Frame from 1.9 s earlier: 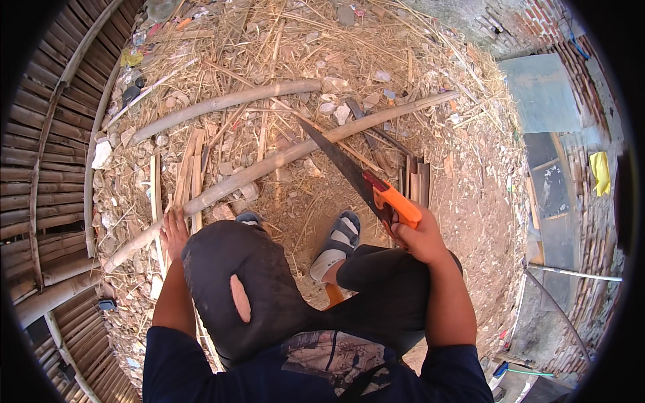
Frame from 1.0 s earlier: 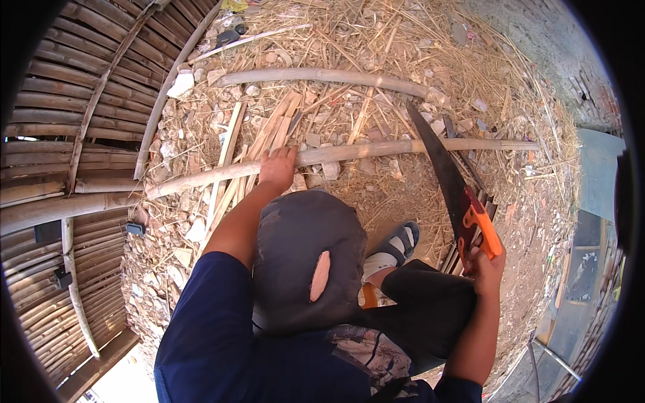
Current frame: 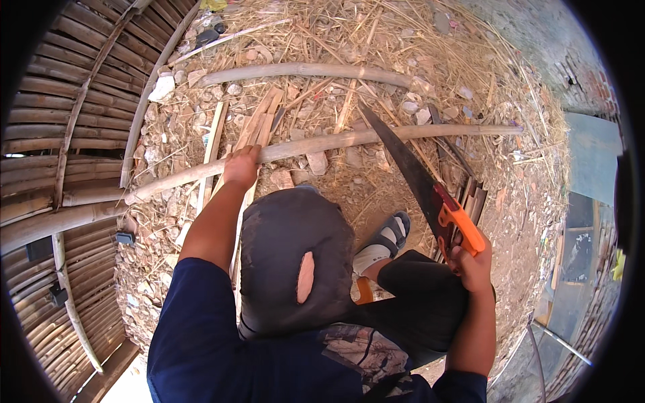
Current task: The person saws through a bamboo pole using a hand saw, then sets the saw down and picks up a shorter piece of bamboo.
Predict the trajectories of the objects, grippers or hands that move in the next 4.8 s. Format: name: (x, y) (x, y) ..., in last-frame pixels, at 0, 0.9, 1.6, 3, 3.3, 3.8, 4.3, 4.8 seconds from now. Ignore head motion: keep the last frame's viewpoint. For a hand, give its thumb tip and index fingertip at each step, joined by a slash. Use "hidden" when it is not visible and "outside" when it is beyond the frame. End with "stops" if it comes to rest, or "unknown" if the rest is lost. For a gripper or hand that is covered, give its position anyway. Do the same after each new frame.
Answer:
hand saw with orange handle: (427, 189) (392, 206) (381, 211) (361, 219) (368, 217) (487, 177) (481, 180) (424, 195)
long bamboo pole: (315, 144) (334, 151) (334, 151) (334, 151) (334, 151) (334, 151) (334, 151) (303, 150)
left hand: (258, 165)/(258, 147) (229, 229)/(216, 209) (222, 274)/(213, 266) (229, 191)/(220, 176) (230, 210)/(219, 195) (217, 250)/(204, 236) (213, 227)/(203, 212) (220, 182)/(212, 162)
right hand: (456, 249)/(459, 242) (391, 256)/(393, 250) (372, 249)/(375, 240) (373, 280)/(376, 276) (384, 277)/(386, 270) (491, 210)/(491, 208) (481, 217)/(483, 212) (447, 270)/(451, 260)

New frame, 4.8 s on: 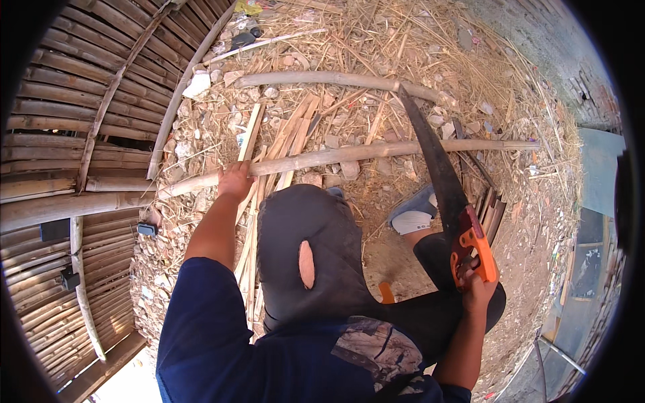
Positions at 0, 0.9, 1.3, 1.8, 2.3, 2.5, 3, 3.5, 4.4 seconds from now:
hand saw with orange handle: (453, 201) (420, 209) (419, 214) (408, 217) (402, 220) (406, 221) (410, 222) (414, 223) (413, 233)
left hand: (255, 179)/(247, 160) (289, 171)/(281, 155) (287, 175)/(280, 154) (297, 172)/(288, 155) (292, 176)/(283, 160) (293, 177)/(283, 160) (300, 179)/(294, 158) (314, 180)/(311, 167) (301, 177)/(299, 165)
right hand: (470, 271)/(474, 263) (439, 274)/(443, 269) (436, 278)/(439, 272) (424, 278)/(426, 273) (418, 283)/(421, 277) (422, 282)/(425, 277) (422, 287)/(425, 283) (427, 291)/(430, 286) (426, 299)/(429, 292)

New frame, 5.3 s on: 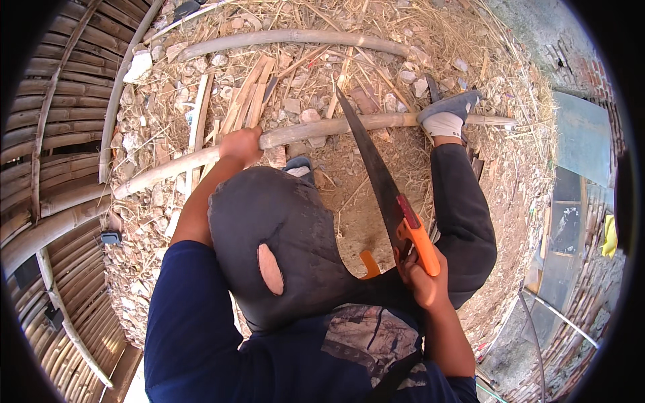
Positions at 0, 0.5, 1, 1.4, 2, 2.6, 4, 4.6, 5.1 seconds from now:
hand saw with orange handle: (390, 193) (398, 213) (396, 204) (394, 201) (377, 184) (397, 221) (397, 216) (418, 212) (413, 211)
right hand: (413, 269)/(413, 267) (418, 282)/(418, 280) (414, 276)/(414, 274) (412, 272)/(411, 269) (389, 251)/(391, 251) (411, 301)/(415, 293) (408, 298)/(412, 288) (432, 292)/(434, 284) (429, 290)/(431, 283)

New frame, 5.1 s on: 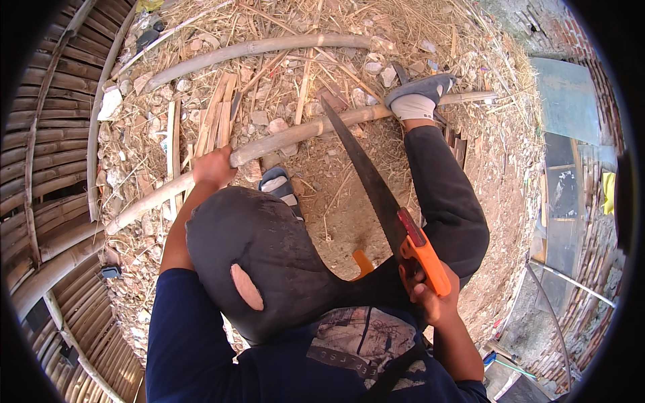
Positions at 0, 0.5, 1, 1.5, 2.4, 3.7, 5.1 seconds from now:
hand saw with orange handle: (389, 208) (394, 205) (379, 199) (374, 201) (366, 198) (330, 212) (390, 191)
left hand: (233, 170)/(228, 156) (234, 169)/(229, 156) (235, 169)/(229, 157) (235, 169)/(230, 157) (233, 169)/(231, 158) (235, 169)/(231, 157) (213, 298)/(199, 294)
right hand: (416, 286)/(419, 278) (417, 282)/(421, 275) (415, 280)/(417, 271) (409, 279)/(412, 272) (414, 281)/(415, 268) (378, 287)/(381, 278) (441, 290)/(437, 277)

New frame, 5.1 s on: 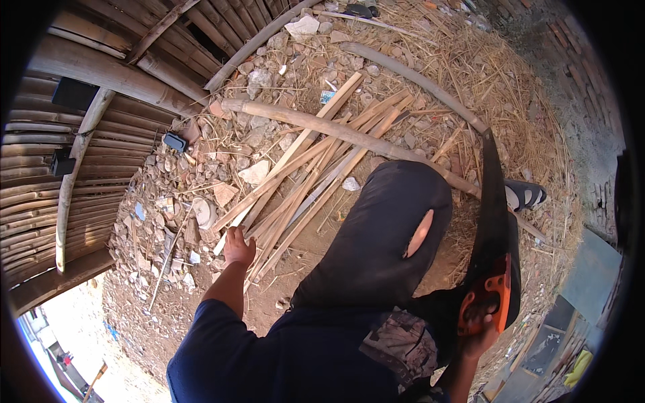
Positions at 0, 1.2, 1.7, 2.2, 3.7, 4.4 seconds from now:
hand saw with orange handle: (493, 237) (515, 247) (532, 270) (536, 276) (538, 263) (480, 246)
long bamboo pole: (388, 149) (388, 149) (388, 149) (388, 149) (388, 149) (399, 157)
single flat bamboo slat: hidden (207, 186) (327, 128) (389, 132) (235, 189) (284, 151)
left hand: (251, 239)/(241, 226) (98, 266)/(94, 264) (194, 152)/(190, 146) (266, 110)/(274, 92) (232, 271)/(203, 252) (351, 148)/(350, 129)
right hand: (490, 315)/(487, 309) (512, 316)/(510, 306) (527, 317)/(525, 314) (531, 322)/(529, 319) (522, 312)/(522, 306) (475, 300)/(475, 298)

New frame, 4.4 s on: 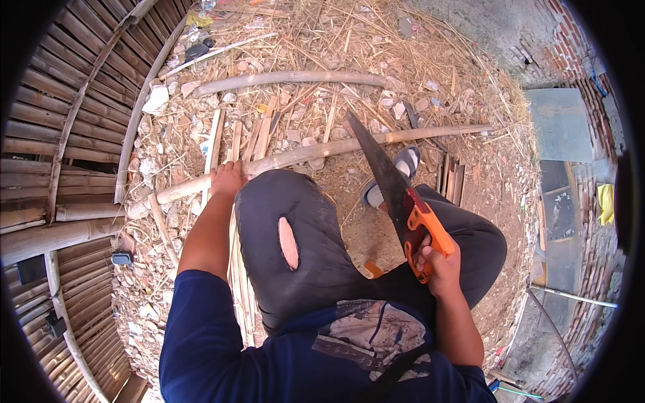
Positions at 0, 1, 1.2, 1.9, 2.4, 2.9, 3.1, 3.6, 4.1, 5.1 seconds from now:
hand saw with orange handle: (397, 194) (380, 190) (380, 193) (382, 193) (383, 194) (381, 190) (380, 189) (381, 190) (386, 195) (395, 201)
long bamboo pole: (300, 154) (302, 155) (293, 157) (285, 157) (285, 157) (285, 157) (285, 157) (285, 157) (285, 157) (312, 151)
bunch of split bamboo slats: (234, 237) (234, 237) (234, 237) (226, 224) (230, 220) (231, 216) (229, 221) (217, 260) (206, 274) (206, 274)
left hand: (248, 178)/(239, 162) (254, 179)/(242, 164) (255, 176)/(239, 157) (222, 261)/(207, 258) (250, 250)/(205, 238) (248, 258)/(215, 242) (244, 261)/(214, 250) (231, 310)/(205, 300) (237, 243)/(205, 226) (259, 182)/(243, 166)
right hand: (425, 247)/(425, 244) (405, 246)/(408, 243) (407, 247)/(409, 243) (412, 242)/(413, 238) (413, 242)/(415, 239) (414, 239)/(413, 235) (413, 239)/(412, 236) (413, 238)/(412, 234) (412, 241)/(413, 239) (427, 263)/(427, 258)

